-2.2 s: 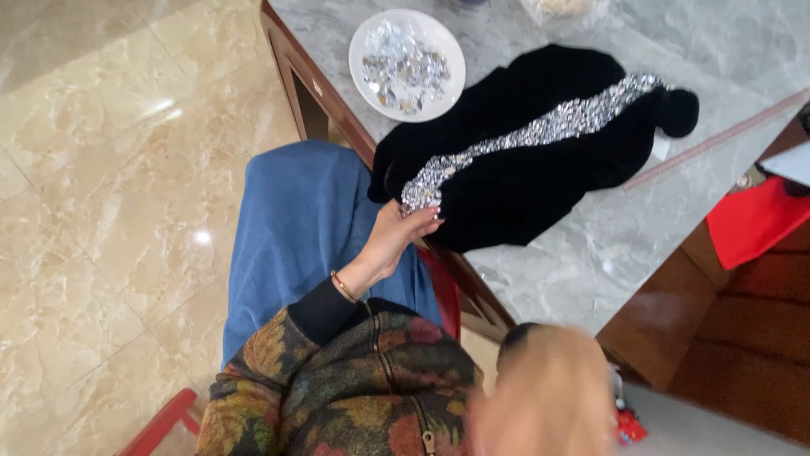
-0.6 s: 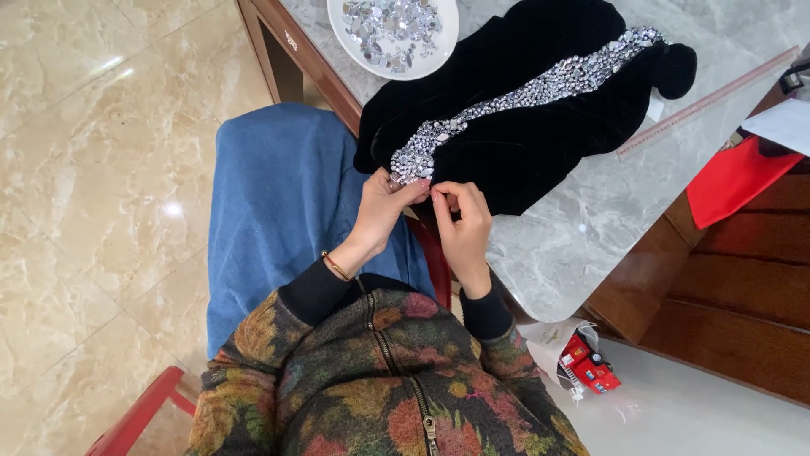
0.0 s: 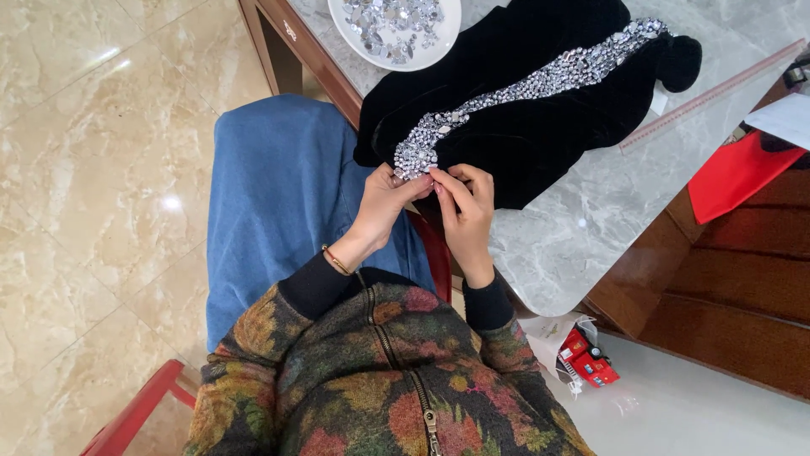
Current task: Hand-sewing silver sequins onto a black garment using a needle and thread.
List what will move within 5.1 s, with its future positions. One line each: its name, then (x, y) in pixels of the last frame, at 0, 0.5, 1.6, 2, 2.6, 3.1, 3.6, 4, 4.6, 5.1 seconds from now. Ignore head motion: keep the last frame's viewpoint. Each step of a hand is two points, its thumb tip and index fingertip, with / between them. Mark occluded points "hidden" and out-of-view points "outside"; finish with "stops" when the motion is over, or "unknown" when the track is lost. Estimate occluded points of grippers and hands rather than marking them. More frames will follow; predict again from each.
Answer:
sewing needle with thread: (432, 176) (428, 175) (434, 177) (435, 177) (433, 181) (435, 183) (441, 194) (437, 184) (443, 191) (437, 192)
right hand: (441, 182)/(432, 169) (445, 178)/(433, 167) (440, 182)/(438, 175) (442, 184)/(439, 175) (436, 184)/(437, 177) (439, 181)/(438, 181) (447, 195)/(452, 194) (441, 183)/(443, 183) (448, 192)/(452, 184) (439, 198)/(439, 199)

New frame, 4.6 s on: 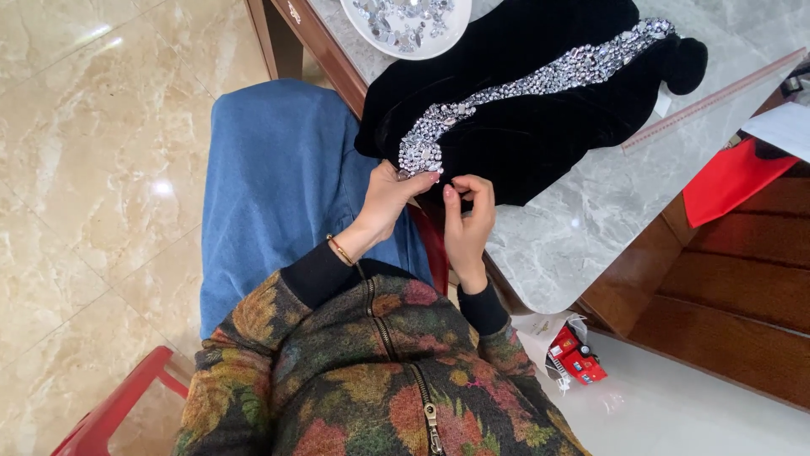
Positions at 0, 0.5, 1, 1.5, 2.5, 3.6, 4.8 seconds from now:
sewing needle with thread: (447, 184) (441, 185) (537, 156) (651, 121) (443, 173) stops
right hand: (452, 185)/(456, 178) (442, 191)/(443, 192) (486, 185)/(487, 162) (655, 121)/(656, 119) (446, 172)/(446, 168) (453, 173)/(459, 179) (450, 171)/(454, 175)

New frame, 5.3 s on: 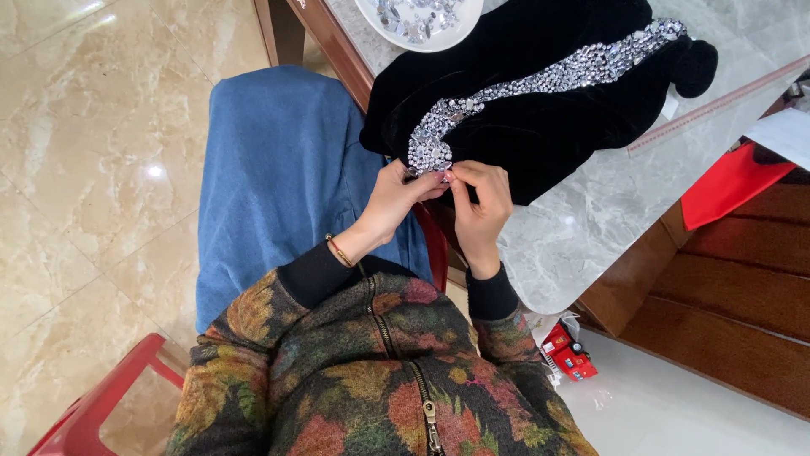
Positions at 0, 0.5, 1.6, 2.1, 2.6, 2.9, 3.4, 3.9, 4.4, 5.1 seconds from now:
sewing needle with thread: (449, 174) hidden (441, 187) (460, 206) (516, 203) (540, 225) (613, 227) (609, 203) (443, 173) (443, 170)
left hand: (446, 172)/(442, 167) (443, 165)/(435, 162) (439, 165)/(424, 162) (439, 165)/(425, 158) (447, 171)/(431, 159) (443, 171)/(427, 158) (441, 171)/(424, 158) (440, 172)/(423, 161) (439, 170)/(424, 164) (441, 172)/(430, 168)
right hand: (449, 168)/(451, 169) (407, 225)/(400, 222) (444, 195)/(440, 196) (470, 208)/(465, 208) (524, 209)/(515, 211) (542, 233)/(533, 235) (620, 227)/(608, 230) (617, 204)/(611, 202) (446, 175)/(448, 171) (447, 171)/(447, 167)

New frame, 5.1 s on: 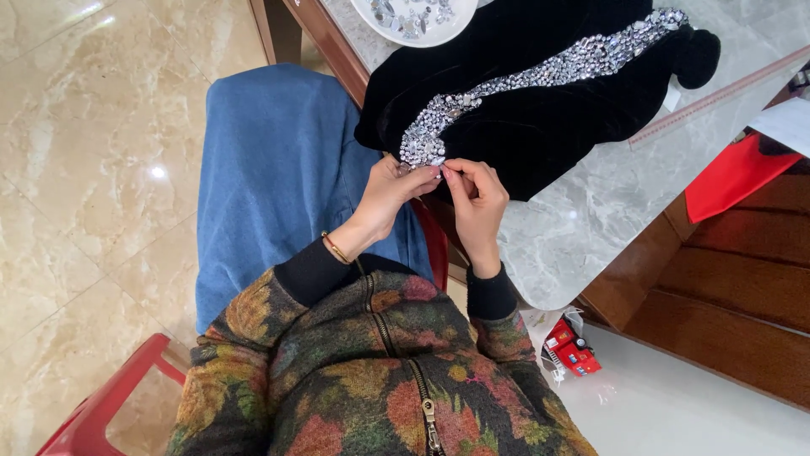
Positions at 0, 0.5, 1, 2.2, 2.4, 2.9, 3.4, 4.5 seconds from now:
sewing needle with thread: (442, 166) (440, 164) (442, 188) (444, 167) (444, 164) (442, 164) (445, 171) (445, 174)
right hand: (447, 167)/(446, 163) (446, 164)/(443, 158) (448, 193)/(444, 186) (450, 167)/(448, 167) (449, 166)/(446, 164) (446, 164)/(442, 163) (453, 174)/(449, 173) (452, 173)/(448, 173)

